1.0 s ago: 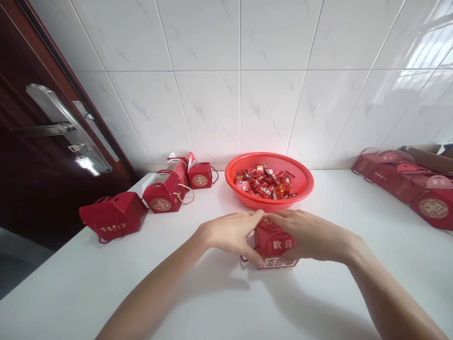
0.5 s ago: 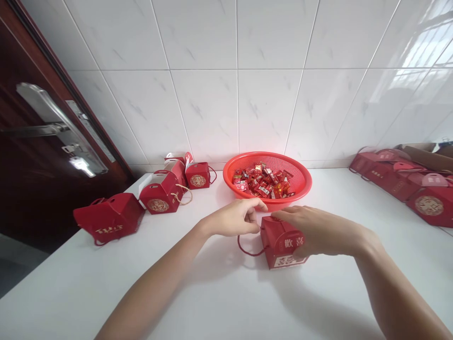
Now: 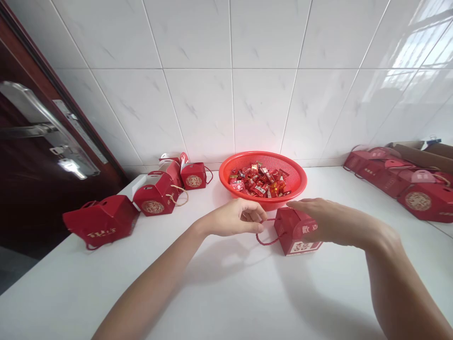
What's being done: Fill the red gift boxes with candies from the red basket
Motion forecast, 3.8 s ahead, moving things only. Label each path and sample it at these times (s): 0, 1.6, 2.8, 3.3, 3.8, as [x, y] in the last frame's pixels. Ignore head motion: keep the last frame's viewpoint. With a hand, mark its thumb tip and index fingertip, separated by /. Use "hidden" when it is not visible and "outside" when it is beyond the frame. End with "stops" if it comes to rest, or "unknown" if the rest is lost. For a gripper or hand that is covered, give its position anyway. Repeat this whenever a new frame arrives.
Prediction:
red gift box with white double-happiness panel: [297, 231] [294, 227] [354, 201] [354, 201] hidden
red gift box with gold oval emblem: [101, 221] [101, 221] [101, 221] [106, 222] [109, 227]
left hand: [266, 232]/[265, 224] [244, 248]/[240, 251] [249, 249]/[244, 249] [115, 188]/[118, 187] [93, 230]/[80, 235]
right hand: [300, 230]/[295, 228] [307, 237]/[300, 236] [257, 262]/[243, 254] unknown

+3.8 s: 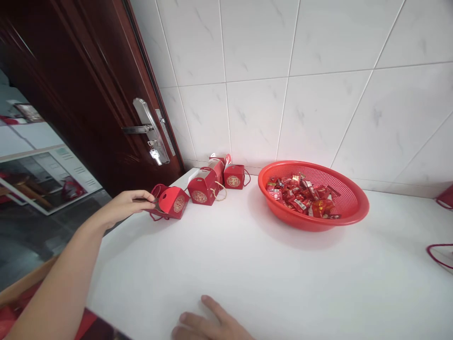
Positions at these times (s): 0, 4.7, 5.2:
red gift box with gold oval emblem: [171, 203] [265, 259] [266, 251]
left hand: [162, 203]/[155, 204] [266, 214]/[263, 221] [263, 211]/[269, 221]

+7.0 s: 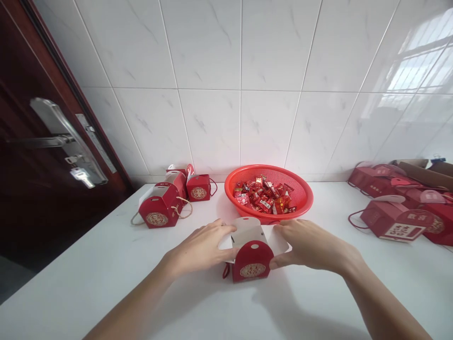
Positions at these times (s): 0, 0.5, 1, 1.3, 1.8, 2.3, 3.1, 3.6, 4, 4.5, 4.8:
red gift box with gold oval emblem: [251, 252] [250, 255] [247, 261] [247, 261] [250, 255] [250, 254] [254, 249] stops
left hand: [243, 248]/[238, 234] [249, 268]/[241, 218] [246, 271]/[228, 224] [248, 274]/[230, 224] [252, 259]/[232, 221] [257, 270]/[232, 222] [260, 259]/[236, 217] [246, 202]/[245, 198] unknown

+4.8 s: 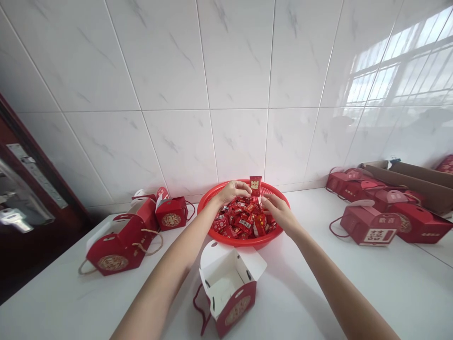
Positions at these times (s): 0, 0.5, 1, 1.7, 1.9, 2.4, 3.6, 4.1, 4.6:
handful of red wrapped candies: [256, 187] [265, 202] [265, 202] [264, 203] [265, 204] [262, 201] [258, 202] [257, 204] [262, 202]
right hand: [260, 197]/[256, 198] [263, 195]/[260, 203] [261, 198]/[263, 207] [260, 199]/[267, 210] [260, 200]/[267, 211] [260, 199]/[268, 211] [256, 203]/[256, 211] [255, 206]/[259, 216] [259, 200]/[264, 210]

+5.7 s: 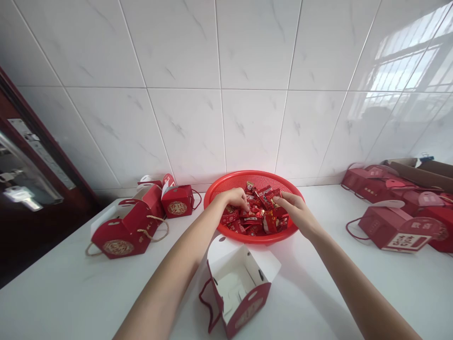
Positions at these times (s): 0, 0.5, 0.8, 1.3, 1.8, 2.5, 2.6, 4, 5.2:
left hand: [249, 214]/[244, 209] [265, 190]/[259, 192] [265, 185]/[258, 190] [271, 191]/[264, 192] [272, 193]/[265, 194] [270, 196]/[270, 195] [269, 195]/[269, 194] [259, 188]/[261, 193] [243, 220]/[246, 213]
right hand: [270, 196]/[276, 207] [273, 190]/[272, 199] [277, 188]/[274, 194] [269, 193]/[273, 197] [267, 198]/[270, 197] [269, 195]/[270, 198] [269, 196]/[269, 198] [268, 197]/[268, 198] [271, 194]/[274, 197]

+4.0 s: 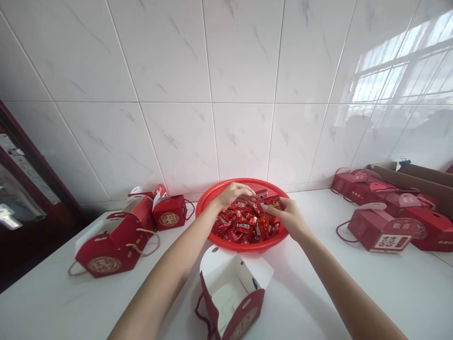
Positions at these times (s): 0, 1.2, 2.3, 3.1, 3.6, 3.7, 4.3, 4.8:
handful of red wrapped candies: [270, 202] [270, 199] [271, 200] [267, 198] [269, 201] [270, 201] [265, 199] [260, 202]
left hand: [252, 196]/[254, 201] [237, 229]/[240, 221] unknown
right hand: [260, 204]/[261, 206] [263, 202]/[266, 204] [266, 201]/[265, 204] [273, 195]/[268, 194] [272, 197]/[269, 196] [272, 196]/[270, 196] [271, 196]/[267, 195] [268, 201]/[264, 198]

